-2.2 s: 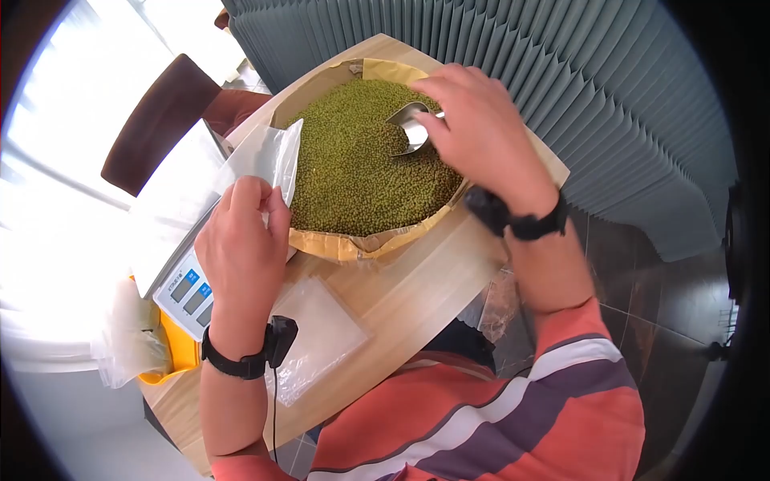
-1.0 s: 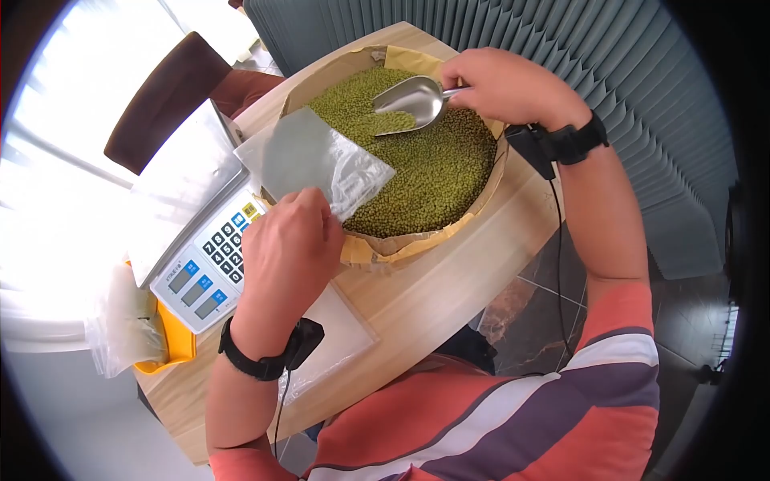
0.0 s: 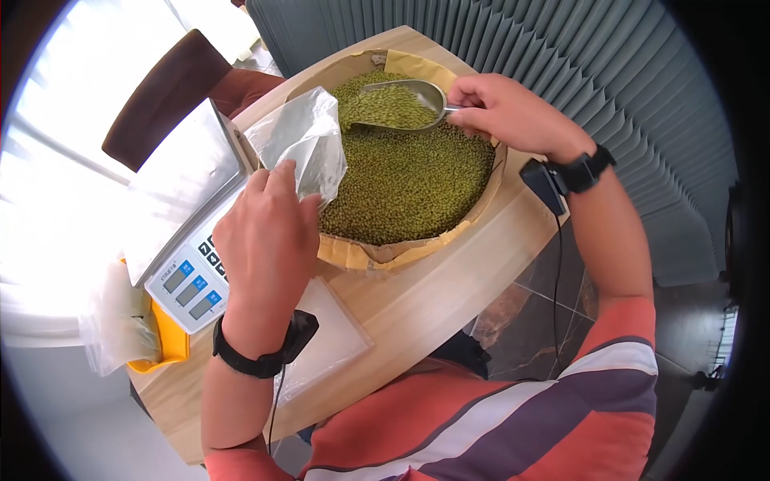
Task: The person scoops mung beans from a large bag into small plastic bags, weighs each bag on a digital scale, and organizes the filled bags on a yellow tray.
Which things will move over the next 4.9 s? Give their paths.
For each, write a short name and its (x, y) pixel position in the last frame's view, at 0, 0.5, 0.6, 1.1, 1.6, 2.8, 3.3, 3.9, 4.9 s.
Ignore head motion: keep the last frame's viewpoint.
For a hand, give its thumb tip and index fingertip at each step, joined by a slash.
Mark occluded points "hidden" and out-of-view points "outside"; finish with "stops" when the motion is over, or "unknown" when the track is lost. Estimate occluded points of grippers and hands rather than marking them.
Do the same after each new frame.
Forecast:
metal scoop: (407, 105) (446, 145) (438, 159) (415, 168) (381, 141) (411, 116) (468, 125) (393, 151) (444, 136)
small clear zip bag: (298, 144) (335, 146) (338, 144) (334, 142) (312, 140) (335, 146) (335, 146) (319, 141) (333, 143)
left hand: (309, 201)/(290, 170) (351, 199)/(329, 155) (358, 199)/(339, 153) (353, 190)/(345, 178) (339, 170)/(331, 176) (333, 177)/(327, 184) (331, 177)/(327, 183) (337, 181)/(329, 184) (328, 176)/(321, 179)
right hand: (453, 119)/(457, 119) (510, 175)/(507, 170) (504, 185)/(502, 179) (472, 186)/(475, 180) (442, 147)/(452, 139) (449, 129)/(453, 129) (521, 154)/(516, 149) (450, 157)/(462, 153) (418, 169)/(414, 171)

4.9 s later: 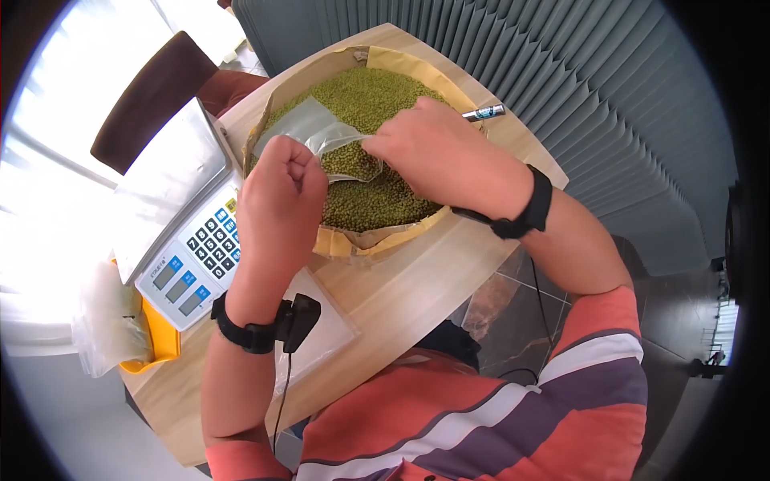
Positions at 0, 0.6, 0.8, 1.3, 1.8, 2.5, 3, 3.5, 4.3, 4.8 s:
small clear zip bag: (315, 136) (309, 111) (315, 100) (207, 89) (105, 160) (116, 173) (116, 173) (116, 173) (119, 171) (69, 284)
left hand: (311, 167)/(304, 170) (218, 78)/(204, 96) (231, 70)/(216, 63) (117, 99)/(128, 102) (54, 185)/(63, 176) (227, 343)/(225, 340) (261, 337)/(256, 334) (258, 338)/(251, 338) (93, 156)/(84, 147) (25, 272)/(30, 281)
right hand: (398, 158)/(394, 160) (354, 26)/(361, 25) (333, 21)/(337, 16) outside/(194, 1) (88, 109)/(82, 97) (212, 313)/(217, 305) (255, 328)/(258, 324) stops

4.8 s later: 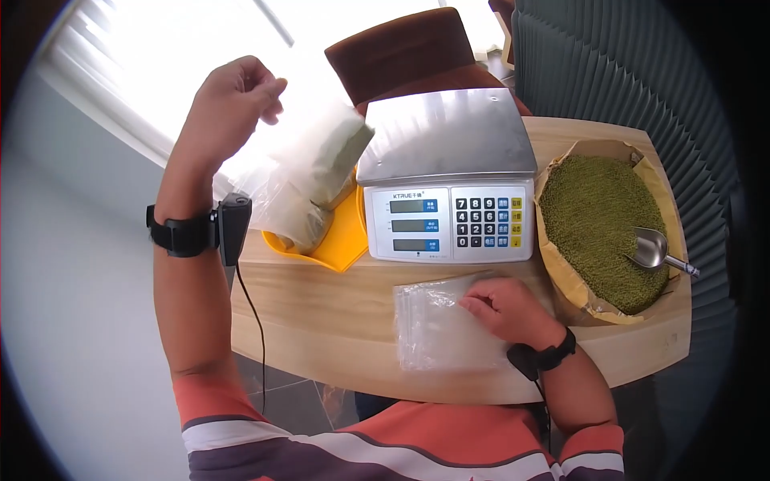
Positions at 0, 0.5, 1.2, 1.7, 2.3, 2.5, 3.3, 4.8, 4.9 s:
small clear zip bag: (320, 135) (317, 197) (323, 202) (322, 201) (299, 192) stops
small clear zip bag: hidden hidden hidden hidden hidden hidden (457, 328) (544, 239) (577, 238)
left hand: (283, 79)/(277, 92) (303, 167)/(298, 176) (310, 172)/(306, 180) (311, 167)/(313, 169) (300, 169)/(291, 159) (342, 216)/(340, 195) (380, 250)/(376, 243) (520, 304)/(515, 302) (542, 286)/(543, 282)
right hand: (466, 304)/(470, 304) (466, 303)/(471, 304) (466, 301)/(471, 303) (466, 303)/(471, 304) (467, 303)/(472, 304) (466, 303)/(471, 304) (469, 302)/(473, 303) (535, 309)/(551, 240) (571, 284)/(584, 233)

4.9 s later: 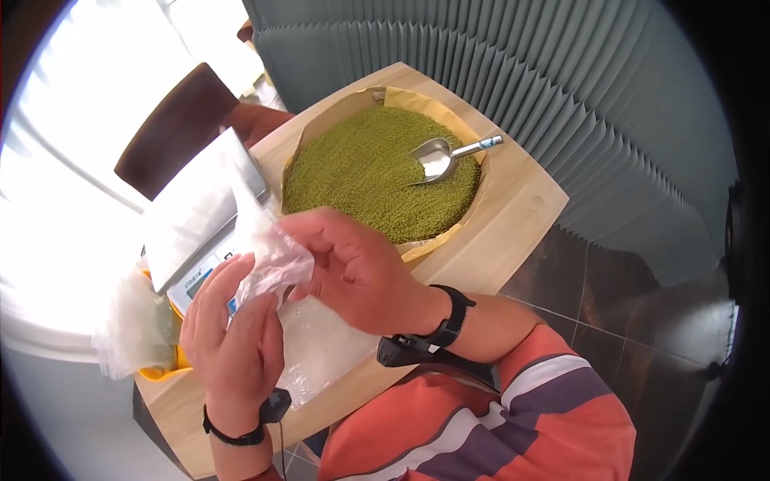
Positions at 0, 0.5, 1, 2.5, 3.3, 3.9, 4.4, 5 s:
metal scoop: (436, 159) (436, 159) (436, 159) (394, 115) (401, 117) (414, 168) (397, 169) (439, 136)
small clear zip bag: (265, 244) (346, 174) (330, 177) (323, 194) (322, 176) (333, 156) (330, 182) (340, 185)
left hand: (267, 301)/(263, 298) (306, 241)/(304, 240) (287, 242)/(283, 250) (299, 245)/(296, 252) (325, 217)/(312, 239) (365, 186)/(352, 207) (373, 206)/(359, 221) (359, 208)/(343, 228)
right hand: (287, 283)/(272, 233) (358, 203)/(364, 149) (382, 186)/(372, 152) (420, 113)/(420, 106) (444, 133)/(443, 129) (465, 172)/(465, 169) (446, 157)/(442, 150) (473, 129)/(474, 122)

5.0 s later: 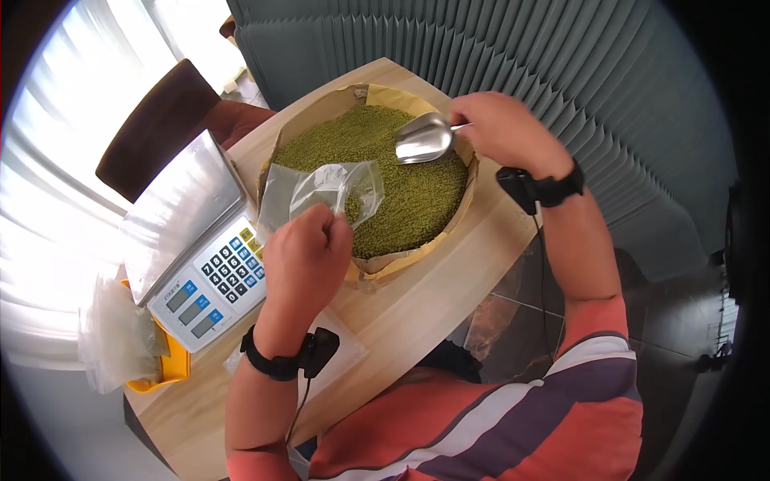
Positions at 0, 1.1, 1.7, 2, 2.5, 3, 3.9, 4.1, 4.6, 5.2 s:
metal scoop: (425, 138) (429, 160) (416, 180) (443, 167) (405, 181) stops
small clear zip bag: (319, 192) (318, 195) (306, 196) (316, 197) (319, 190) (309, 188) (178, 183) (132, 203) (136, 210) (136, 210)
left hand: (339, 217)/(323, 238) (341, 217)/(324, 240) (338, 217)/(321, 241) (339, 217)/(322, 241) (335, 210)/(314, 230) (266, 146)/(235, 171) (96, 163)/(93, 191) (70, 189)/(72, 209) (108, 292)/(123, 300) (250, 356)/(257, 353)
right hand: (461, 130)/(462, 123) (485, 163)/(480, 157) (476, 171)/(473, 165) (484, 160)/(482, 154) (396, 181)/(388, 183) (356, 229)/(346, 199) (146, 132)/(168, 107) (109, 167)/(123, 149) (122, 246)/(131, 228) (267, 340)/(272, 336)

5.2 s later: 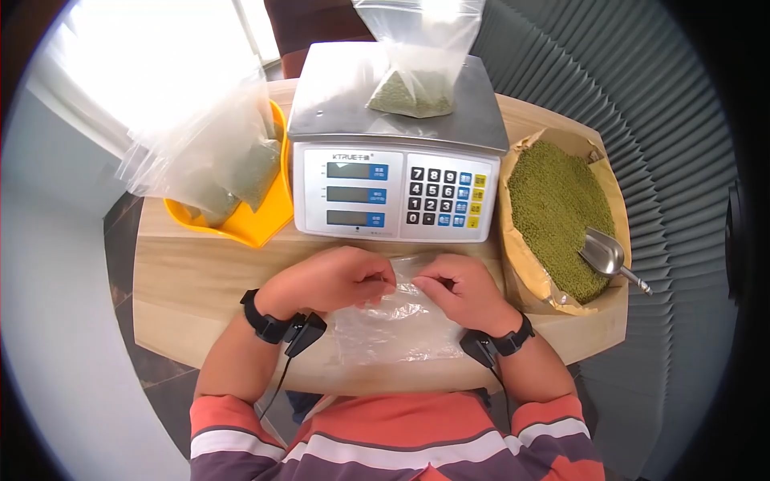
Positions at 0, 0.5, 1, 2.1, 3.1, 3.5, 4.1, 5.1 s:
small clear zip bag: (416, 58) (416, 58) (416, 58) (219, 180) (227, 178) (221, 181) (214, 188) (208, 187)
left hand: (384, 288)/(388, 288) (381, 294)/(390, 288) (424, 38)/outside (189, 147)/(187, 154) (270, 236)/(272, 227) (238, 227)/(252, 213) (232, 215)/(235, 205) (238, 227)/(239, 219)

